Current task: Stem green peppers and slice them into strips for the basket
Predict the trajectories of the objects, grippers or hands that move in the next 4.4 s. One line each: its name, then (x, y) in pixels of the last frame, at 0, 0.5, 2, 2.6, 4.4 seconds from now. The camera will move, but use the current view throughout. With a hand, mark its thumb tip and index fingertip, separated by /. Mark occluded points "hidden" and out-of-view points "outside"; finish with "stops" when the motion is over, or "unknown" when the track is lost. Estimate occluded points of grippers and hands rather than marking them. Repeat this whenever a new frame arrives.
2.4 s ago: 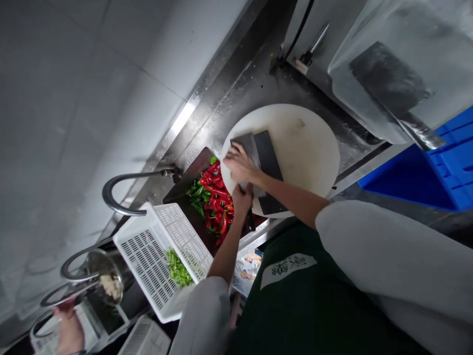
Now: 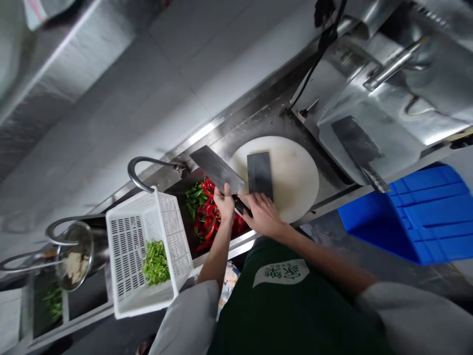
cleaver with black handle: (220, 174) (296, 172) (339, 201) (305, 185) (195, 197)
dark rectangular whetstone: (260, 178) hidden (258, 124) (249, 133) (249, 133)
right hand: (244, 208)/(242, 200) (313, 219)/(313, 217) (348, 220)/(345, 235) (331, 206)/(330, 207) (200, 205)/(201, 207)

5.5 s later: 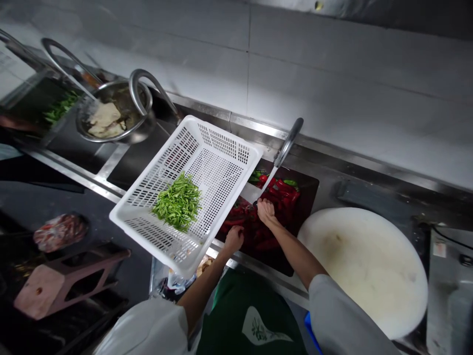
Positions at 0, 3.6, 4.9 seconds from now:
cleaver with black handle: (251, 194) (359, 271) (362, 278)
green pepper: hidden (243, 216) (273, 245)
left hand: (240, 234)/(244, 229) (253, 221)/(251, 221) (278, 236)/(275, 239)
right hand: (261, 206)/(260, 203) (323, 285)/(323, 278) unknown

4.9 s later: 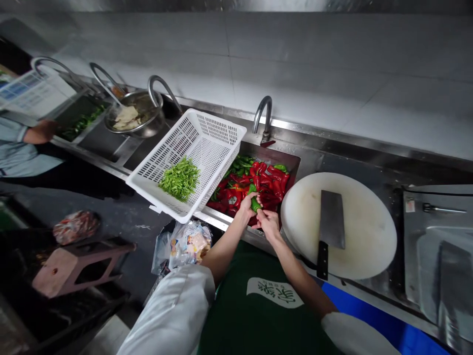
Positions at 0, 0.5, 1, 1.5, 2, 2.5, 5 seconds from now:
green pepper: (254, 200) (246, 190) (234, 190) (219, 217) (151, 269) (90, 286) (102, 260)
left hand: (259, 193)/(256, 195) (242, 178)/(244, 182) (231, 181)/(235, 185) (218, 209)/(217, 211) (137, 267)/(144, 269) (59, 296)/(81, 288) (106, 257)/(108, 259)

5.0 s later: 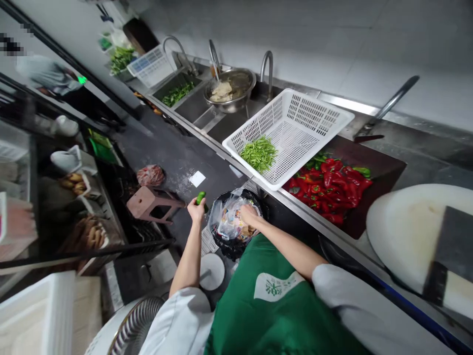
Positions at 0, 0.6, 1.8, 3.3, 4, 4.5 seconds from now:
cleaver with black handle: (455, 248) (455, 248) (451, 255) outside outside (466, 267)
green pepper: (200, 198) (243, 219) (429, 246) (439, 249) (424, 234) (419, 236)
left hand: (205, 196)/(203, 199) (245, 216)/(243, 216) (358, 240)/(363, 234) (424, 249)/(447, 260) (439, 230)/(418, 219) (437, 248)/(434, 241)
right hand: (243, 217)/(241, 215) (285, 222)/(281, 217) (424, 306)/(449, 293) outside outside outside

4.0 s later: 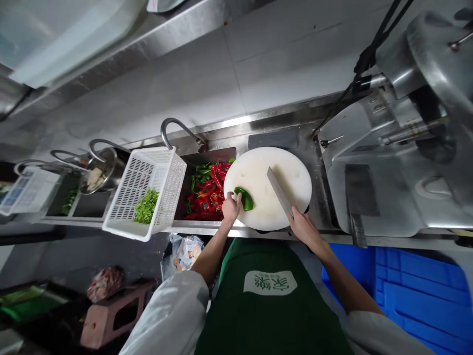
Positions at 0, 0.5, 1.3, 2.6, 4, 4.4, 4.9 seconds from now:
cleaver with black handle: (280, 194) (266, 202) (260, 207) (255, 207) (247, 201) (248, 206) (245, 202)
left hand: (241, 195)/(236, 193) (253, 203)/(253, 198) (254, 202)/(256, 199) (251, 201)/(253, 200) (248, 201)/(252, 201) stops
right hand: (288, 216)/(289, 214) (282, 221)/(282, 221) (280, 229)/(282, 228) (273, 229)/(277, 228) (263, 222)/(267, 224) (263, 228)/(268, 229) (259, 222)/(264, 223)

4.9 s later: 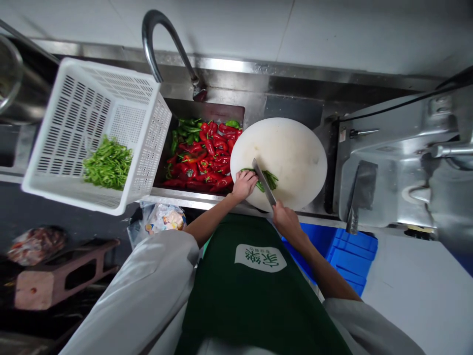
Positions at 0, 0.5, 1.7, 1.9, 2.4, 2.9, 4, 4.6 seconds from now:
cleaver with black handle: (265, 183) (258, 174) (266, 180) (268, 185) (265, 181) (265, 187) (263, 181) (268, 184)
left hand: (257, 180)/(258, 180) (255, 179)/(257, 179) (261, 184)/(262, 183) (260, 185)/(262, 185) (260, 185)/(261, 185) (259, 187)/(260, 187) stops

